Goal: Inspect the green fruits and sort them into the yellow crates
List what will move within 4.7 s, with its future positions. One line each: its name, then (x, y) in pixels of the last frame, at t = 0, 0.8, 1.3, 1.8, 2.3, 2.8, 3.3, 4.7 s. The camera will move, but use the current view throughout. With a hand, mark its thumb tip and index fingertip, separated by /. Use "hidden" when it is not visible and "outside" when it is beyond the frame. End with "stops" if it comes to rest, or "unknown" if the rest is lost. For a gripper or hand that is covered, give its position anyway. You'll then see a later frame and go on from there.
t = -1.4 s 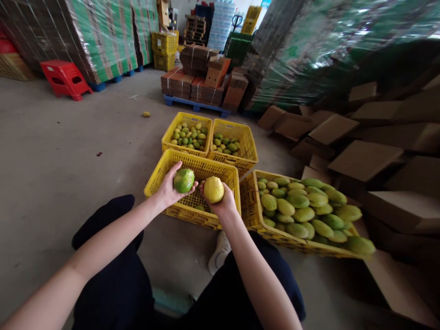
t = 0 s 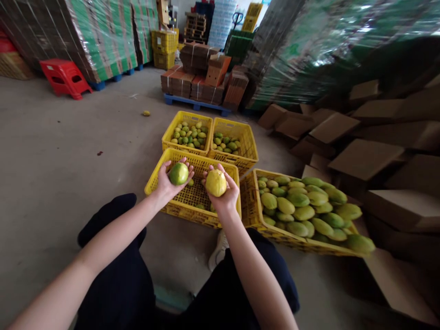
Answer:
round dark green fruit: (179, 173) (191, 170) (189, 172) (186, 170) (186, 172) (180, 172) (171, 257) hidden
round yellow fruit: (216, 182) (210, 176) (208, 176) (205, 176) (205, 176) (215, 179) (241, 190) (205, 220)
left hand: (172, 162)/(184, 157) (187, 157)/(191, 153) (185, 157)/(192, 151) (182, 156)/(192, 148) (182, 158)/(193, 150) (175, 165)/(182, 161) (184, 258)/(179, 258) (163, 197)/(162, 190)
right hand: (223, 172)/(219, 165) (217, 164)/(217, 162) (214, 164)/(214, 162) (213, 166)/(206, 155) (212, 166)/(205, 155) (222, 172)/(216, 166) (250, 181)/(245, 177) (217, 180)/(210, 182)

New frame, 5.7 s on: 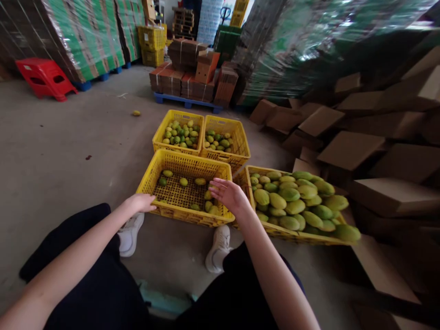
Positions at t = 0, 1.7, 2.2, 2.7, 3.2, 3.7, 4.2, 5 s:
bumpy yellow-green fruit: hidden hidden (187, 245) (206, 219) (225, 192) (208, 186) (200, 195) (198, 188)
large oval yellow fruit: hidden hidden (216, 210) (211, 194) (200, 161) (173, 179) (177, 189) (178, 184)
right hand: (220, 182)/(216, 179) (205, 217)/(202, 193) (191, 232)/(186, 232) (202, 235)/(199, 241) (221, 201)/(226, 190) (198, 191)/(205, 182) (185, 201)/(196, 183) (203, 172)/(187, 184)

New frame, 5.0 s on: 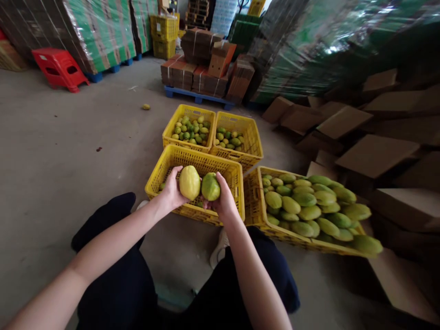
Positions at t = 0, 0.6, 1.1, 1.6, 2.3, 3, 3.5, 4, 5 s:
bumpy yellow-green fruit: (211, 187) (213, 188) (205, 186) (200, 184) (192, 179) (193, 185) (196, 180) (195, 183) (199, 176)
large oval yellow fruit: (190, 182) (190, 178) (193, 177) (201, 180) (213, 186) (211, 190) (210, 193) (213, 194) (217, 188)
left hand: (183, 167)/(197, 172) (187, 169)/(197, 174) (187, 164)/(194, 169) (196, 169)/(203, 169) (192, 161)/(196, 171) (196, 171)/(199, 179) (194, 164)/(199, 172) (197, 170)/(196, 180) (204, 170)/(203, 167)
right hand: (217, 171)/(199, 183) (216, 171)/(205, 186) (211, 173)/(209, 171) unknown

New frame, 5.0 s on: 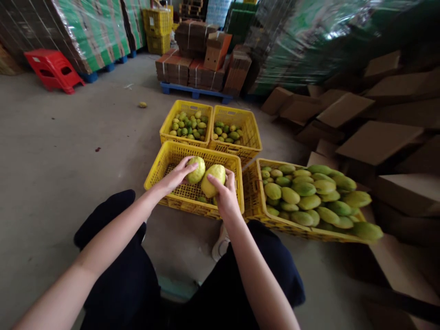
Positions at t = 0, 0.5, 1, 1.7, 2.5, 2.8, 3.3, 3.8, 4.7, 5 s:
bumpy yellow-green fruit: (195, 170) (197, 161) (197, 167) (191, 169) (189, 169) (188, 170) (183, 170) (183, 170) (186, 171) (188, 171)
large oval yellow fruit: (213, 181) (218, 168) (216, 175) (208, 179) (215, 180) (217, 184) (218, 183) (219, 183) (213, 181) (214, 181)
left hand: (200, 163)/(200, 161) (197, 167)/(194, 151) (203, 168)/(198, 160) (191, 155)/(196, 158) (188, 155)/(199, 156) (189, 153)/(195, 157) (182, 157)/(191, 155) (186, 157)/(190, 155) (183, 160)/(185, 162) (190, 162)/(186, 162)
right hand: (209, 174)/(218, 169) (208, 178)/(226, 161) (208, 175)/(216, 166) (220, 167)/(213, 168) (224, 166)/(216, 168) (224, 169)/(217, 171) (223, 171)/(217, 163) (227, 171)/(218, 167) (220, 172)/(218, 173) (220, 171)/(216, 173)

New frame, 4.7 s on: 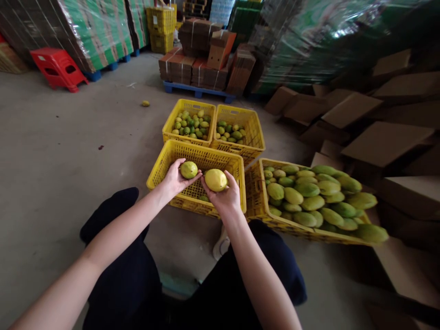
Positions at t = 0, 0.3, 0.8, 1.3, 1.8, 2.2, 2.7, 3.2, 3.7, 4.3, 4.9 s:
bumpy yellow-green fruit: (189, 170) (191, 170) (190, 166) (193, 164) (197, 161) (201, 170) (199, 170) (200, 173) (202, 178) (204, 180) (209, 182)
large oval yellow fruit: (216, 180) (216, 180) (220, 173) (223, 171) (224, 172) (226, 172) (228, 170) (225, 173) (221, 173) (219, 180) (208, 181)
left hand: (186, 159)/(188, 161) (193, 160)/(189, 160) (192, 155)/(192, 158) (198, 163)/(198, 155) (202, 175)/(195, 149) (208, 189)/(202, 153) (206, 188)/(202, 151) (208, 191)/(204, 153) (211, 199)/(207, 157) (215, 204)/(210, 158) (217, 205)/(214, 161)
right hand: (223, 171)/(221, 171) (223, 170)/(219, 172) (222, 170)/(226, 167) (218, 177)/(228, 165) (215, 179)/(229, 166) (221, 176)/(229, 168) (212, 178)/(238, 161) (224, 174)/(225, 168) (212, 175)/(220, 169) (200, 182)/(211, 171) (201, 182)/(206, 171)

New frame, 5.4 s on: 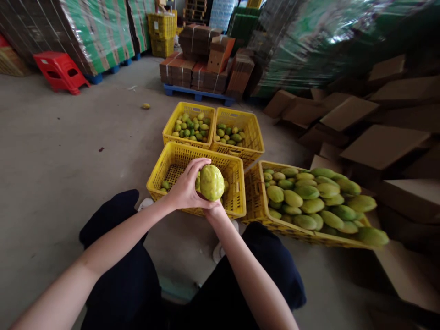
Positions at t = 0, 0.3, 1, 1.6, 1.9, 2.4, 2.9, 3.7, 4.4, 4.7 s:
bumpy yellow-green fruit: (211, 182) (205, 177) (203, 177) (202, 176) (202, 177) (199, 167) (202, 170) (186, 180) (189, 181) (186, 178)
large oval yellow fruit: (198, 184) (206, 181) (233, 172) (228, 172) (223, 173) (223, 173) (222, 181) (214, 186) (215, 186) (211, 181)
left hand: (216, 203)/(213, 163) (215, 197)/(208, 157) (207, 191)/(204, 159) (208, 192)/(203, 159) (209, 192)/(205, 157) (208, 185)/(198, 149) (209, 190)/(203, 149) (188, 161)/(193, 173) (193, 164)/(197, 176) (185, 166)/(193, 166)
right hand: (202, 184)/(201, 174) (204, 179)/(209, 171) (233, 176)/(232, 169) (224, 173)/(226, 169) (225, 172)/(220, 169) (214, 187)/(229, 160) (223, 173)/(227, 164) (230, 179)/(215, 174) (233, 174)/(217, 173) (221, 172)/(213, 171)

